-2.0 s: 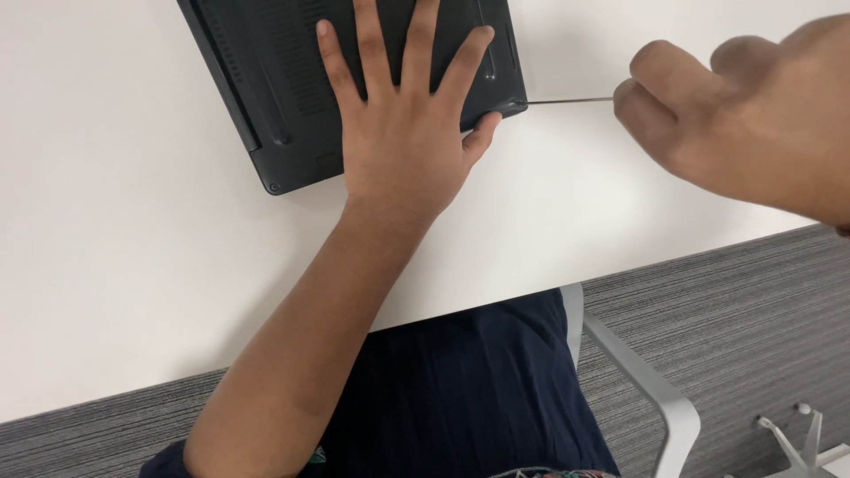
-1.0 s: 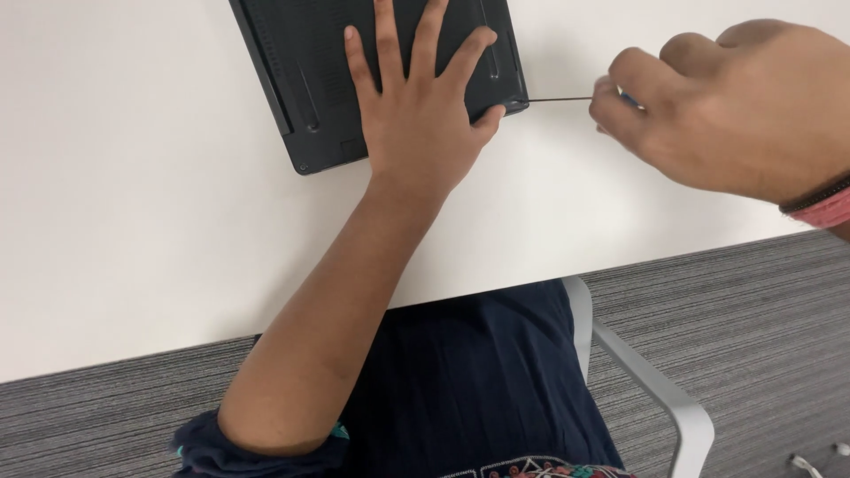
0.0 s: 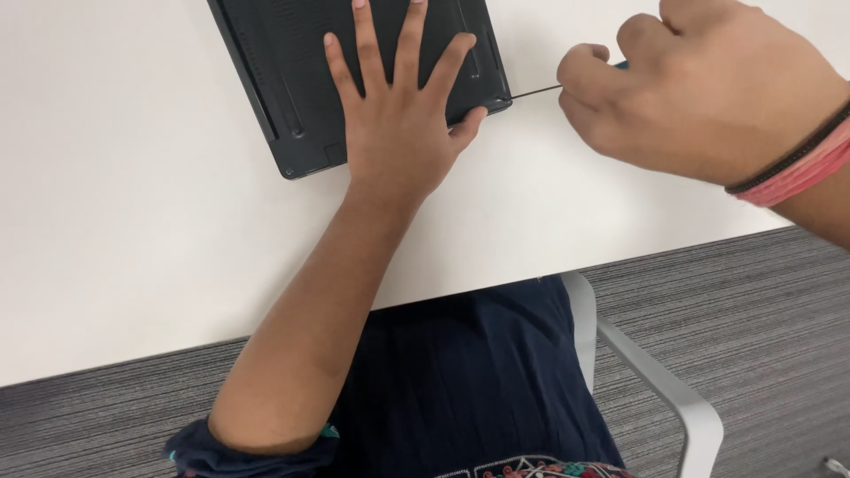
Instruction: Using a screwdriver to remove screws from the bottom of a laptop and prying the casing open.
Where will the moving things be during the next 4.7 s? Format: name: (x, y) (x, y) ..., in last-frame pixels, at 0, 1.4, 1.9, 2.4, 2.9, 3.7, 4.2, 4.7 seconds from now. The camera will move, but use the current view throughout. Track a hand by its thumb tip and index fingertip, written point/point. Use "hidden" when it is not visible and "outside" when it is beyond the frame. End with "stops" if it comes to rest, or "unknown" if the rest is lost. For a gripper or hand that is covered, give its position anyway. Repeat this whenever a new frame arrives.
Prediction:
blue-handled screwdriver: (564, 86) (619, 31) (500, 92) (489, 113) (480, 94) (481, 124) (599, 61) (549, 89)
black laptop: (352, 56) (345, 55) (342, 40) (339, 42) (339, 48) outside outside outside
left hand: (479, 109)/(467, 40) (473, 112)/(462, 40) (469, 114)/(456, 38) (467, 115)/(457, 39) (464, 117)/(454, 45) (470, 129)/(461, 54) (472, 121)/(455, 57) (477, 116)/(480, 63)
right hand: (614, 73)/(656, 90) (618, 63)/(622, 55) (496, 95)/(506, 94) (502, 100)/(512, 89) (496, 107)/(510, 101) (500, 116)/(505, 101) (582, 107)/(584, 69) (551, 123)/(556, 96)

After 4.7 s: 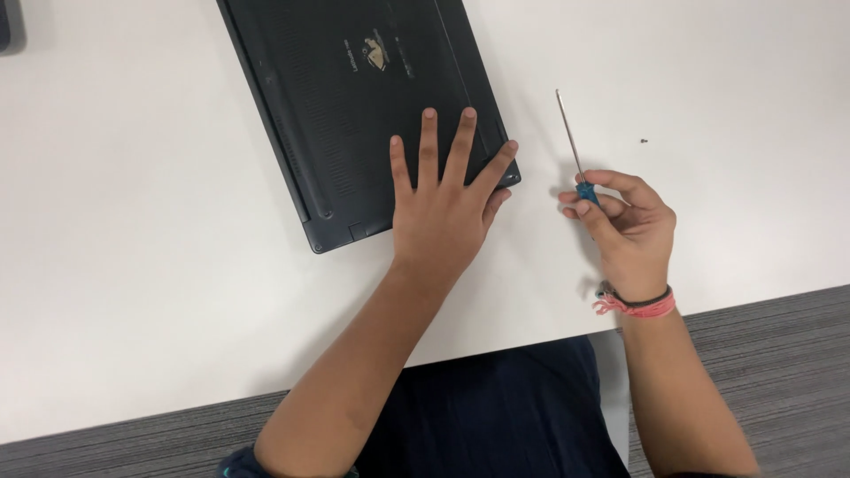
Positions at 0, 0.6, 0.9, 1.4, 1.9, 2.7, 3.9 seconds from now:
blue-handled screwdriver: (579, 170) (639, 208) (635, 225) (622, 227) (622, 220) (628, 226) (617, 216)
black laptop: (368, 86) (376, 111) (378, 118) (376, 124) (375, 122) (376, 124) (380, 128)
right hand: (582, 200)/(586, 176) (654, 215)/(661, 205) (648, 229)/(656, 219) (634, 228)/(639, 213) (634, 222)/(637, 207) (641, 229)/(644, 214) (632, 227)/(633, 209)

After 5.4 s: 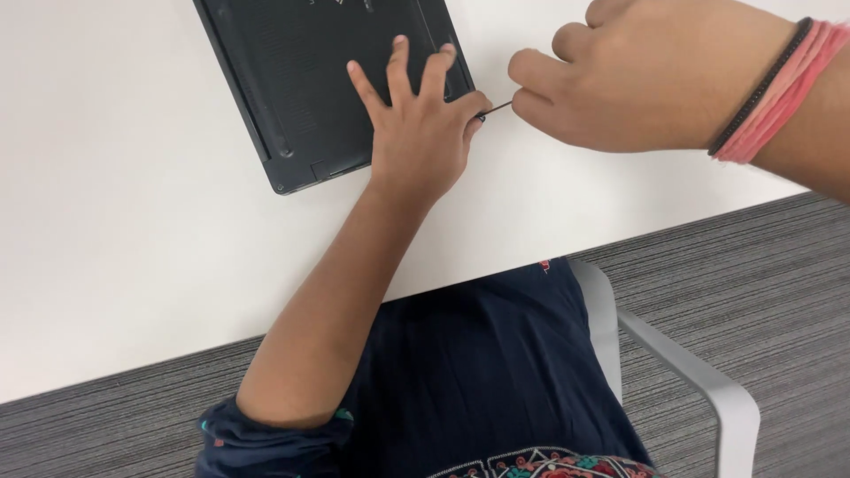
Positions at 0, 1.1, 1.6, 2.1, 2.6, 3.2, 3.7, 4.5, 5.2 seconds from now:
blue-handled screwdriver: (507, 104) (550, 70) (542, 78) (507, 94) (509, 91) (491, 99) (500, 89) (512, 75) (516, 72)
black laptop: (339, 60) (340, 54) (337, 51) (334, 59) (335, 59) (330, 57) (327, 59) (332, 71) (328, 83)
left hand: (482, 123)/(482, 112) (488, 108)/(483, 107) (489, 112)/(482, 105) (484, 116)/(484, 103) (483, 114)/(483, 101) (478, 112)/(476, 99) (487, 96)/(490, 91) (453, 80)/(496, 56) (448, 83)/(486, 36)
right hand: (560, 73)/(585, 67) (563, 75)/(609, 40) (567, 90)/(603, 37) (564, 59)/(616, 77) (573, 52)/(603, 56) (548, 79)/(596, 92) (522, 64)/(530, 53) (573, 69)/(551, 49) (574, 69)/(580, 58)

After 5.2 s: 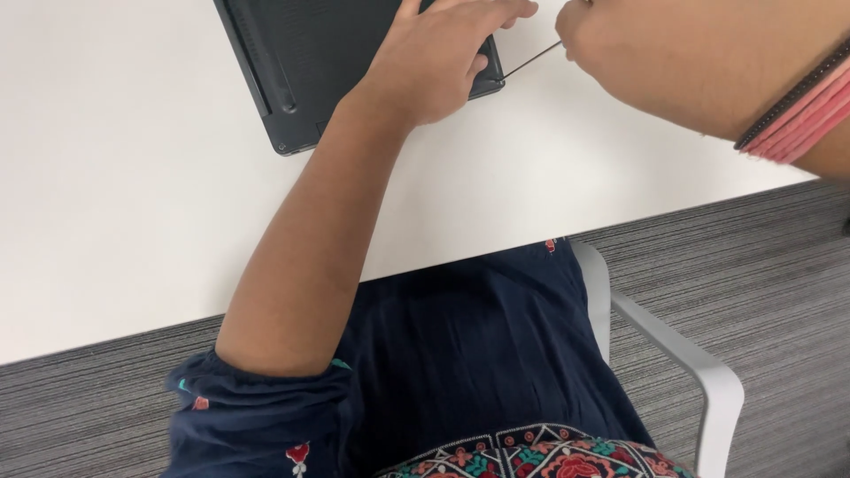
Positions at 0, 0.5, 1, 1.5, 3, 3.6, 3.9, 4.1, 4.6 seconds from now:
blue-handled screwdriver: (550, 49) (523, 65) (533, 64) (563, 45) (534, 57) (545, 42) (549, 37) (532, 32) (518, 75)
black laptop: (345, 46) (345, 47) (344, 46) (339, 42) (343, 31) (344, 24) (343, 25) (342, 21) (349, 29)
left hand: (474, 57)/(521, 7) (481, 58)/(519, 16) (480, 60)/(522, 25) (482, 58)/(512, 78) (484, 73)/(510, 50) (497, 71)/(502, 66) (502, 73)/(506, 73) (500, 72)/(511, 67) (488, 87)/(504, 73)
right hand: (614, 49)/(622, 38) (597, 41)/(594, 28) (611, 34)/(634, 44) (616, 47)/(642, 39) (645, 19)/(676, 27) (561, 48)/(593, 48) (639, 76)/(640, 66) (629, 95)/(631, 85) (567, 61)/(562, 48)

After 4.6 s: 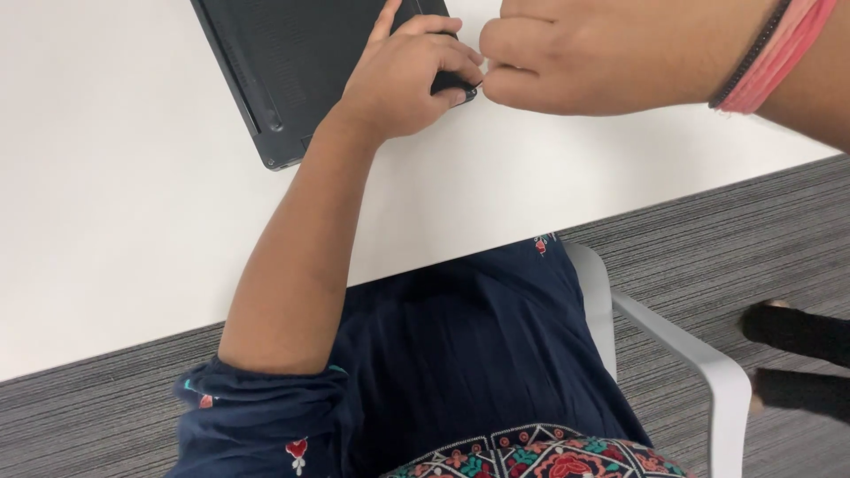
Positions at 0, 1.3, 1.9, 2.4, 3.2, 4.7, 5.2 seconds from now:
blue-handled screwdriver: (481, 84) (522, 41) (529, 44) (505, 59) (565, 118) (545, 116) (440, 106)
black laptop: (325, 52) (315, 39) (324, 42) (320, 33) (300, 37) (307, 27) (296, 42)
left hand: (463, 96)/(477, 82) (466, 101)/(481, 70) (468, 103)/(479, 79) (467, 101)/(475, 85) (431, 97)/(436, 104) (435, 154)/(437, 71) (436, 154)/(416, 38)
right hand: (526, 67)/(519, 55) (602, 39)/(624, 44) (578, 38)/(568, 19) (558, 28)/(573, 34) (568, 136)/(586, 135) (549, 136)/(553, 119) (447, 123)/(454, 116)

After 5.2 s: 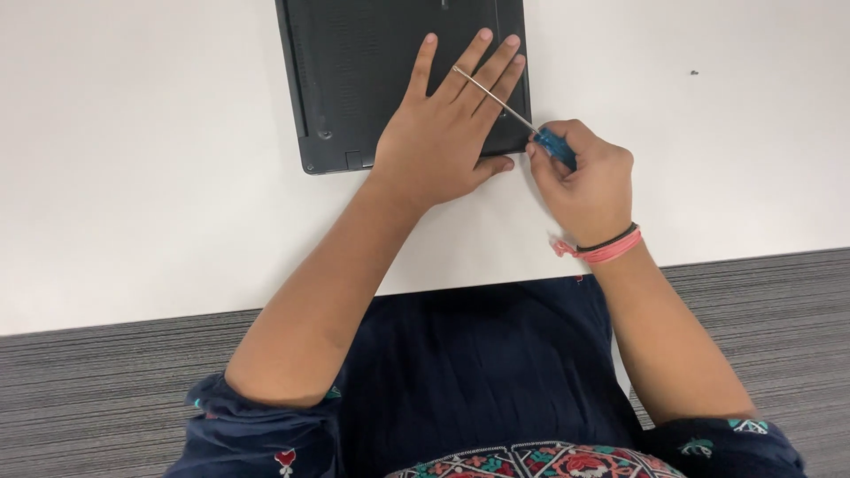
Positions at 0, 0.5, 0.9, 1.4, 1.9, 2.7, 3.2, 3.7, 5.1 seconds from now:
blue-handled screwdriver: (529, 126) (520, 130) (516, 128) (544, 112) (556, 101) (635, 179) (626, 178) (625, 178) (582, 157)
black laptop: (402, 53) (399, 60) (401, 63) (406, 55) (402, 52) (406, 68) (407, 70) (406, 73) (395, 88)
left hand: (516, 171)/(517, 58) (516, 168)/(514, 60) (517, 169)/(515, 61) (518, 157)/(506, 90) (514, 143)/(510, 111) (518, 138)/(513, 117) (518, 139)/(512, 119) (517, 140)/(512, 118) (512, 151)/(502, 128)
right hand: (533, 144)/(541, 137) (530, 145)/(539, 132) (527, 146)/(537, 137) (549, 135)/(555, 128) (548, 132)/(544, 137) (641, 183)/(642, 160) (631, 183)/(631, 163) (631, 181)/(632, 165) (654, 171)/(651, 154)

